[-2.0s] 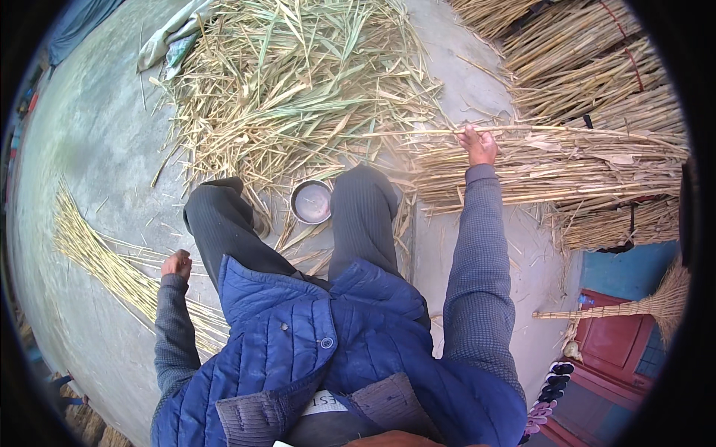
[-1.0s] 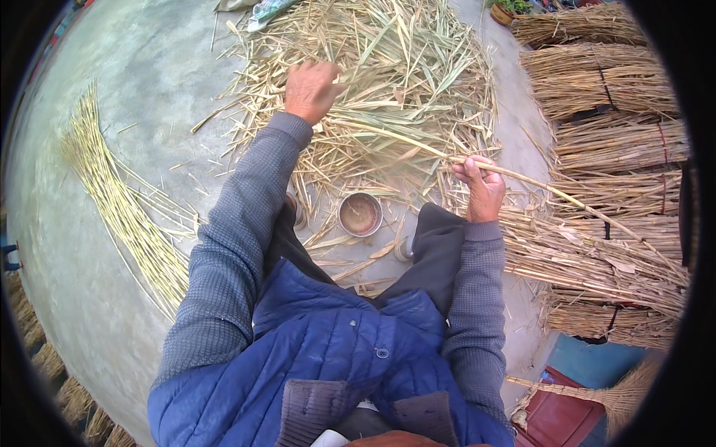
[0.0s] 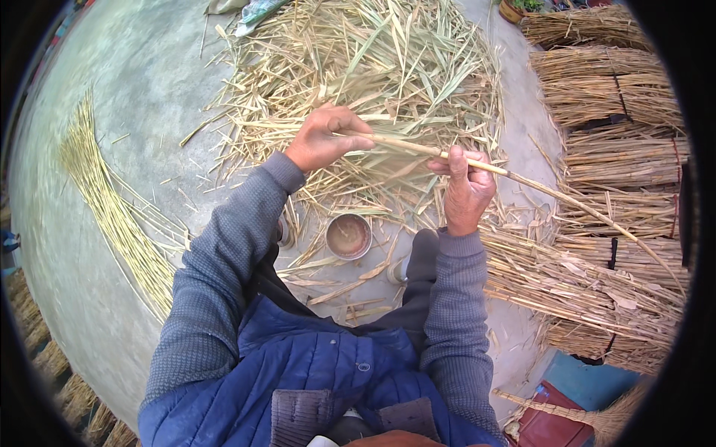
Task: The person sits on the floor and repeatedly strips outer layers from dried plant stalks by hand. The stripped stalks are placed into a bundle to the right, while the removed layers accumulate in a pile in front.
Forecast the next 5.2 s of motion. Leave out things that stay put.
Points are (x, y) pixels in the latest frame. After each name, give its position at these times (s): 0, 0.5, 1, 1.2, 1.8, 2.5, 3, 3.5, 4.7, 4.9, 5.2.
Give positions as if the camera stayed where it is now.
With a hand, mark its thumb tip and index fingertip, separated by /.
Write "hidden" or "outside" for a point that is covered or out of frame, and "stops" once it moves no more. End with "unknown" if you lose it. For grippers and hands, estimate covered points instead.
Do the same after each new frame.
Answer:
long dried plant stalk: (470, 162) (467, 170) (466, 168) (470, 175) (465, 174) (469, 176) (481, 171) (463, 168) (458, 166) (454, 164) (450, 160)
left hand: (369, 148)/(367, 136) (353, 126)/(351, 114) (363, 139)/(361, 133) (319, 87)/(317, 85) (342, 93)/(330, 83) (325, 104)/(311, 101) (344, 131)/(338, 125) (400, 159)/(399, 150) (351, 102)/(347, 101) (328, 86)/(323, 83) (361, 136)/(356, 130)
right hand: (454, 151)/(451, 152) (448, 157)/(446, 162) (446, 152)/(442, 161) (452, 158)/(447, 165) (440, 159)/(435, 160) (438, 160)/(435, 158) (458, 155)/(452, 155) (468, 162)/(458, 161) (478, 163)/(468, 162) stops

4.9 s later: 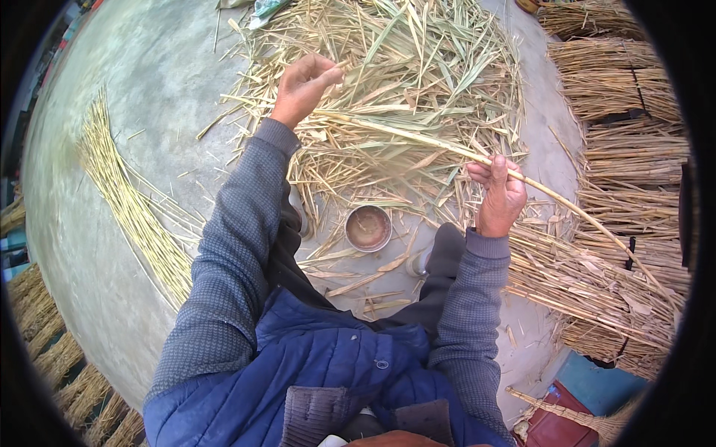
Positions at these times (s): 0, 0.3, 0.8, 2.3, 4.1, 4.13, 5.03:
long dried plant stalk: (475, 156) (471, 153) (473, 156) (488, 166) (487, 167) (488, 168) (479, 159)
left hand: (345, 76)/(339, 73) (380, 127)/(375, 121) (335, 70)/(331, 71) (390, 86)/(384, 80) (372, 90)/(368, 87) (361, 80)/(358, 77) (377, 99)/(373, 99)
right hand: (501, 157)/(491, 157) (497, 155)/(487, 153) (500, 162)/(492, 157) (474, 150)/(467, 161) (499, 157)/(493, 170) (502, 159)/(497, 171) (497, 161)/(495, 157)

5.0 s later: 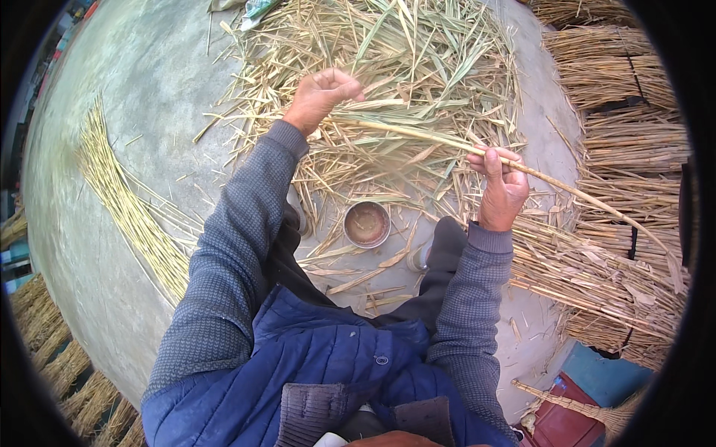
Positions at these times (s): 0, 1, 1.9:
left hand: (367, 94)/(364, 95) (390, 129)/(386, 119) (344, 48)/(339, 45)
right hand: (491, 152)/(490, 148) (480, 139)/(476, 139) (487, 144)/(481, 147)

